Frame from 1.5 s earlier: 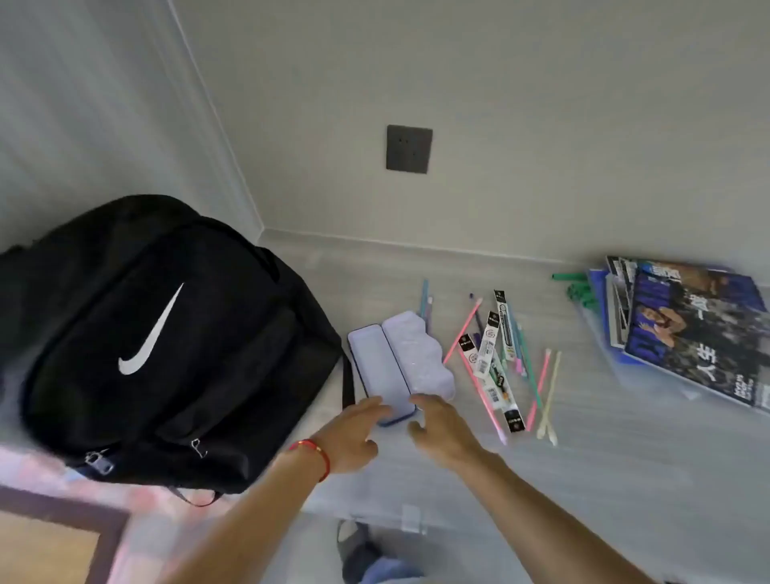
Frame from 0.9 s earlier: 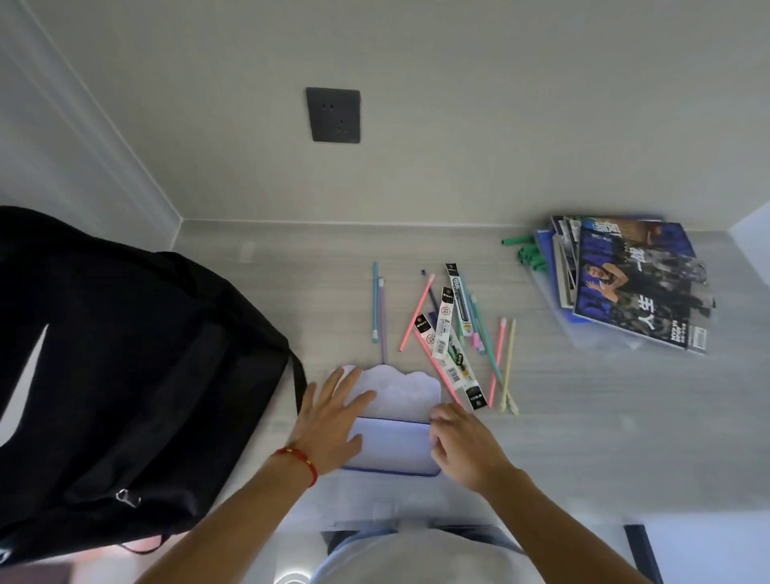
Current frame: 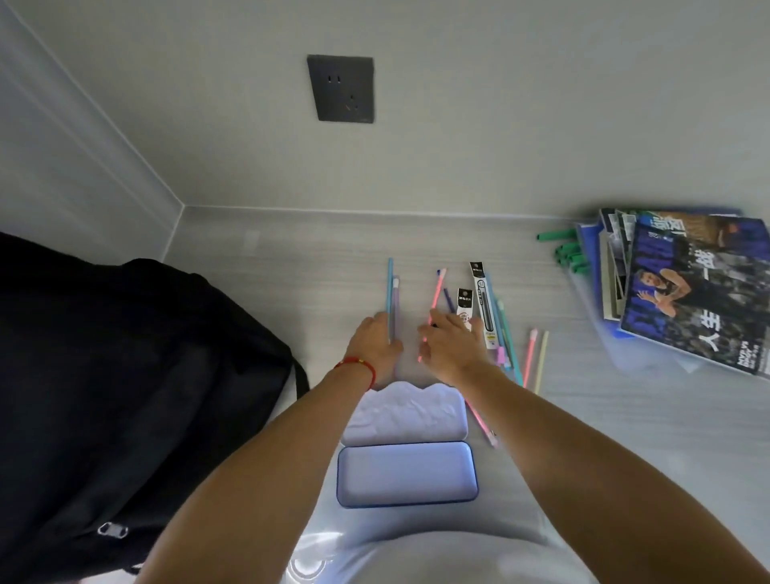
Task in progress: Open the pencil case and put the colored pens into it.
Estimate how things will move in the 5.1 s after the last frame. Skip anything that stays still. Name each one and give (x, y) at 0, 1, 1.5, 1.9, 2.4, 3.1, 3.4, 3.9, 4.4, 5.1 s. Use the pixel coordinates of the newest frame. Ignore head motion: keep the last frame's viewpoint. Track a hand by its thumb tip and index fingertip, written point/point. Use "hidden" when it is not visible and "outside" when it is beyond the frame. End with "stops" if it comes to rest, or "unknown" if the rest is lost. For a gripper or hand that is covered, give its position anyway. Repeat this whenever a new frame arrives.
lavender pencil case: (405, 446) (405, 446) (405, 446) (405, 446) (405, 446) (405, 446) (405, 446) (405, 446) (403, 444) (426, 433)
light blue pencil: (390, 297) (403, 315) (402, 300) (414, 372) (349, 409) (418, 461) (410, 470) (404, 479) (424, 464) (424, 464)
lilac pencil: (396, 315) (367, 311) (392, 298) (411, 401) (409, 498) (422, 522) stops
pink pencil: (434, 307) (429, 329) (439, 343) (411, 385) (399, 473) (407, 482) (422, 474) stops
bunch of yellow and pink pencils: (535, 361) (535, 361) (535, 361) (535, 361) (535, 361) (535, 361) (535, 361) (535, 361) (529, 364) (539, 385)
teal pencil: (510, 343) (510, 343) (510, 343) (510, 343) (510, 343) (510, 343) (510, 343) (510, 343) (510, 343) (540, 363)
left hand: (398, 342)/(392, 329) (379, 352)/(373, 344) (392, 345)/(388, 350) (424, 433)/(433, 437) (336, 462)/(339, 460) (369, 473)/(373, 461) (359, 481)/(365, 472) (349, 491)/(355, 480) (341, 490)/(354, 476) (364, 477)/(382, 460)
right hand: (426, 347)/(422, 340) (436, 354)/(439, 363) (441, 366)/(437, 365) (419, 414)/(423, 428) (442, 470)/(440, 471) (440, 495)/(433, 476) (478, 477)/(472, 459) (462, 485)/(463, 487) (509, 438)/(517, 432) (540, 433)/(541, 443)

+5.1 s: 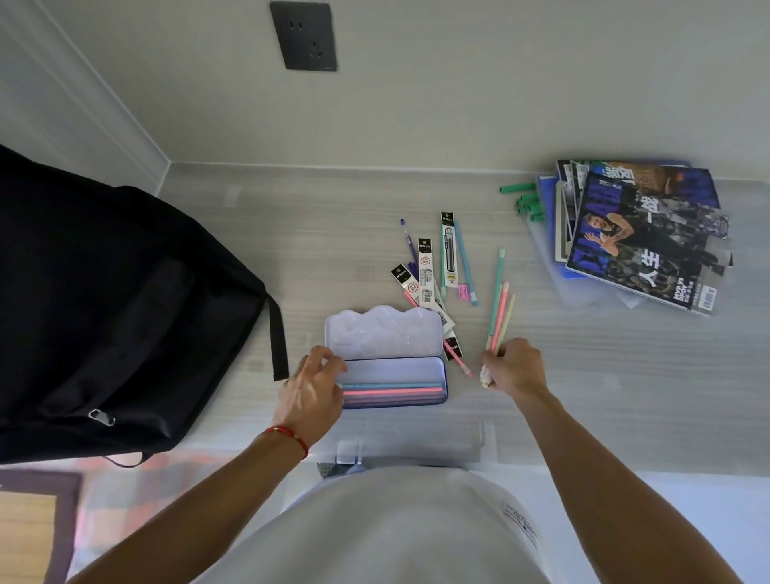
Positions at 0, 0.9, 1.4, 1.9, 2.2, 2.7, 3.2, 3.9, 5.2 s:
bunch of yellow and pink pencils: (500, 328) (390, 381) (396, 369) (386, 376) (388, 375) stops
teal pencil: (496, 301) (501, 295) (501, 295) (501, 295) (501, 295) (501, 295) (501, 295) (506, 287) (382, 308)
pink pencil: (448, 346) (448, 346) (448, 346) (448, 346) (448, 346) (448, 346) (448, 346) (448, 346) (488, 331)
left hand: (325, 387)/(342, 373) (354, 356)/(361, 362) (352, 374)/(360, 368) (343, 377)/(350, 371) (330, 386)/(346, 379) (326, 390)/(343, 374) (331, 398)/(348, 383) (354, 383)/(370, 372) (373, 342)/(381, 345)
right hand: (489, 357)/(491, 367) (425, 388)/(430, 390) (424, 374)/(424, 371) (412, 371)/(414, 368) (422, 374)/(422, 359) (435, 369)/(435, 368) (425, 376)/(427, 369) (494, 322)/(514, 329) (545, 351)/(538, 355)

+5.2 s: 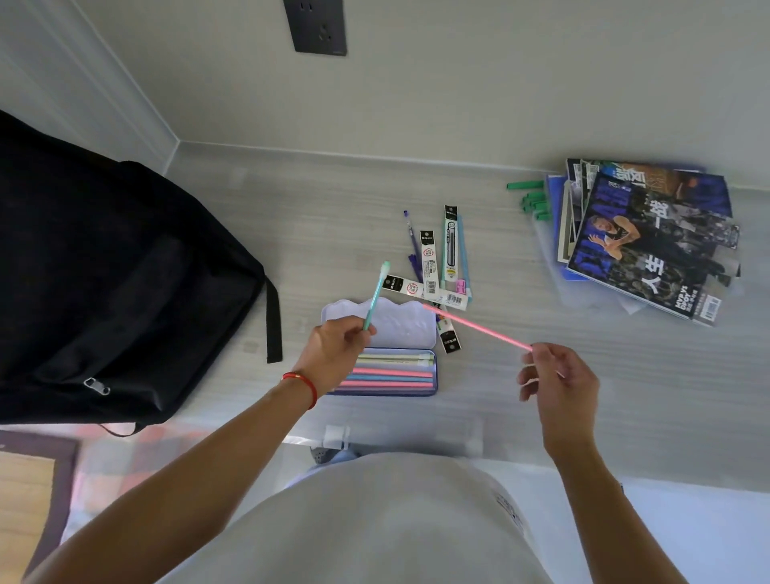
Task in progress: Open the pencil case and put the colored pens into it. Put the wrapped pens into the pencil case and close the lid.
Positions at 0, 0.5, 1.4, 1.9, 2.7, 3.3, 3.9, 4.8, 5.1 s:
teal pencil: (375, 297) (406, 356) (386, 381) (379, 381) (374, 383) (375, 385) (375, 383) (381, 381) (381, 381)
pink pencil: (478, 326) (399, 365) (387, 373) (377, 376) stops
pair of teal and blue pencils: (463, 255) (463, 255) (463, 255) (463, 255) (463, 255) (463, 255) (463, 255) (459, 247) (450, 242)
left hand: (365, 331)/(373, 334) (372, 367)/(381, 362) (352, 378)/(362, 368) (325, 377)/(339, 378) (333, 378)/(340, 374) (335, 384)/(339, 377) (334, 379)/(342, 371) (345, 335)/(352, 333) (341, 338)/(353, 328)
right hand: (536, 350)/(529, 354) (428, 358)/(422, 361) (438, 386)/(431, 379) (422, 386)/(418, 381) (412, 383)/(411, 380) (414, 385)/(413, 381) (415, 382)/(414, 380) (449, 276)/(471, 274) (453, 284)/(460, 282)

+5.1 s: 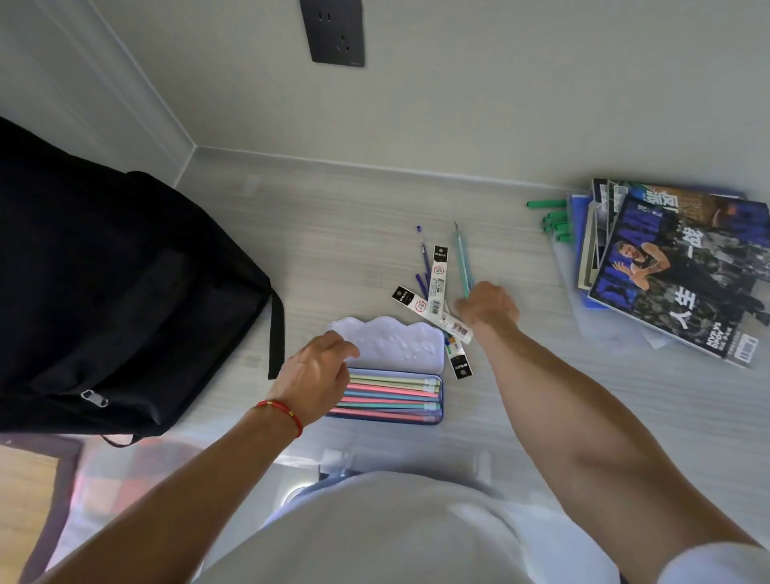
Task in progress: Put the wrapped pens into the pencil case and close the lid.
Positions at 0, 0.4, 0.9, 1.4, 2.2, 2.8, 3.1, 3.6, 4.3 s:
pair of teal and blue pencils: (463, 263) (478, 286) (480, 320) (397, 375) (378, 379) (377, 390) stops
wrapped pen packet: (472, 267) (484, 271) (463, 294) stops
left hand: (342, 361)/(356, 351) (357, 365)/(373, 356) (385, 376)/(400, 371) (354, 328)/(368, 334) (335, 363)/(346, 370) (332, 383)/(339, 374) (332, 384)/(342, 373) (334, 386)/(343, 377) (346, 379)/(347, 375)
right hand: (464, 306)/(472, 304) (474, 306)/(476, 324) (502, 344)/(491, 357) (445, 392)/(426, 391) (429, 378)/(421, 374) (436, 388)/(428, 381) (446, 400)/(437, 388) (437, 399)/(437, 391) (438, 396)/(437, 386)

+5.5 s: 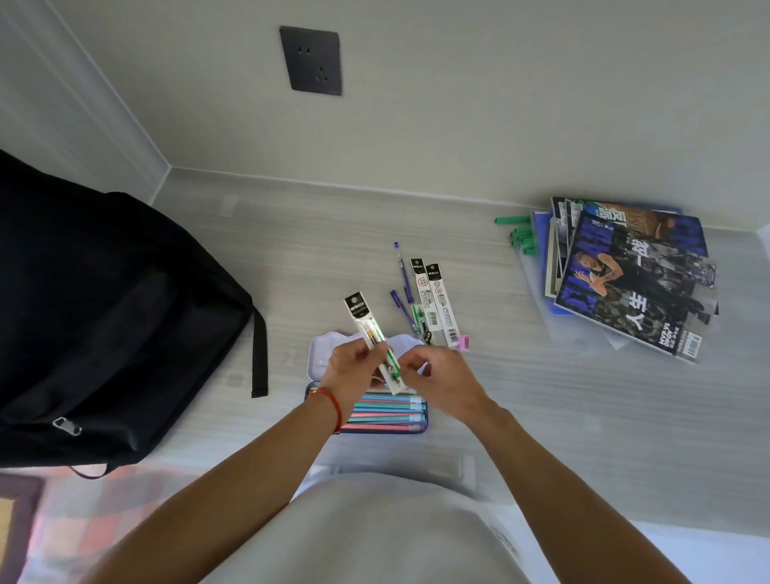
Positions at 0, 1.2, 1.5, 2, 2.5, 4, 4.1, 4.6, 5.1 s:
purple gel pen: (404, 275) (414, 269) (434, 313) (343, 365) (370, 423) (364, 420) stops
dark blue gel pen: (403, 311) (421, 278) (444, 323) (395, 366) (408, 392) (371, 413) stops
wrapped pen packet: (375, 342) (395, 338) (429, 336) (431, 332) (431, 332) (426, 327) (429, 331) (430, 333) (438, 302)
left hand: (381, 347)/(388, 353) (401, 339)/(400, 341) (421, 340)/(432, 343) (348, 365)/(349, 373) (352, 418)/(358, 410) (318, 404)/(325, 396) (316, 403)/(323, 397) (308, 391)/(317, 384) (326, 380)/(341, 366)
right hand: (406, 372)/(399, 373) (418, 300)/(428, 307) (441, 337)/(447, 342) (389, 363)/(391, 371) (413, 405)/(416, 403) (434, 360)/(448, 345) (443, 359)/(452, 348) (450, 364)/(451, 358) (453, 327)/(463, 320)

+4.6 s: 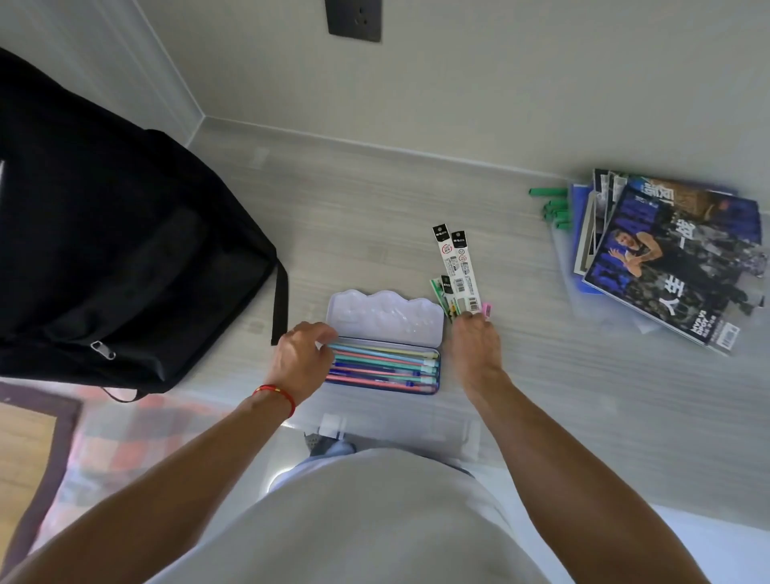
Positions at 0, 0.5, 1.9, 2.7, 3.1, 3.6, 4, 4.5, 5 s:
wrapped pen packet: (450, 297) (462, 266) (383, 343) (381, 360) (376, 359) (381, 354) (382, 356) (371, 356) (372, 356)
bunch of wrapped pen packets: (452, 269) (455, 263) (382, 343) (380, 360) (375, 358) (381, 354) (382, 356) (371, 356) (372, 356)
wrapped pen packet: (467, 272) (467, 261) (383, 343) (381, 360) (375, 359) (381, 354) (382, 356) (371, 356) (372, 356)
small pink sharpener: (486, 311) (486, 311) (486, 311) (486, 311) (486, 311) (486, 311) (486, 311) (480, 320) (433, 358)
left hand: (325, 342)/(334, 337) (343, 333)/(359, 321) (353, 348)/(370, 321) (343, 370)/(354, 345) (335, 364)/(349, 345) (339, 357)/(346, 349) (345, 365)/(351, 343) (304, 357)/(318, 339) (316, 360)/(327, 341)
right hand: (467, 331)/(469, 326) (474, 295)/(485, 289) (398, 352)/(390, 341) (413, 379)/(406, 353) (415, 377)/(415, 361) (426, 372)/(419, 354) (455, 346)/(459, 340) (486, 332)/(480, 320) (413, 361)/(432, 356)

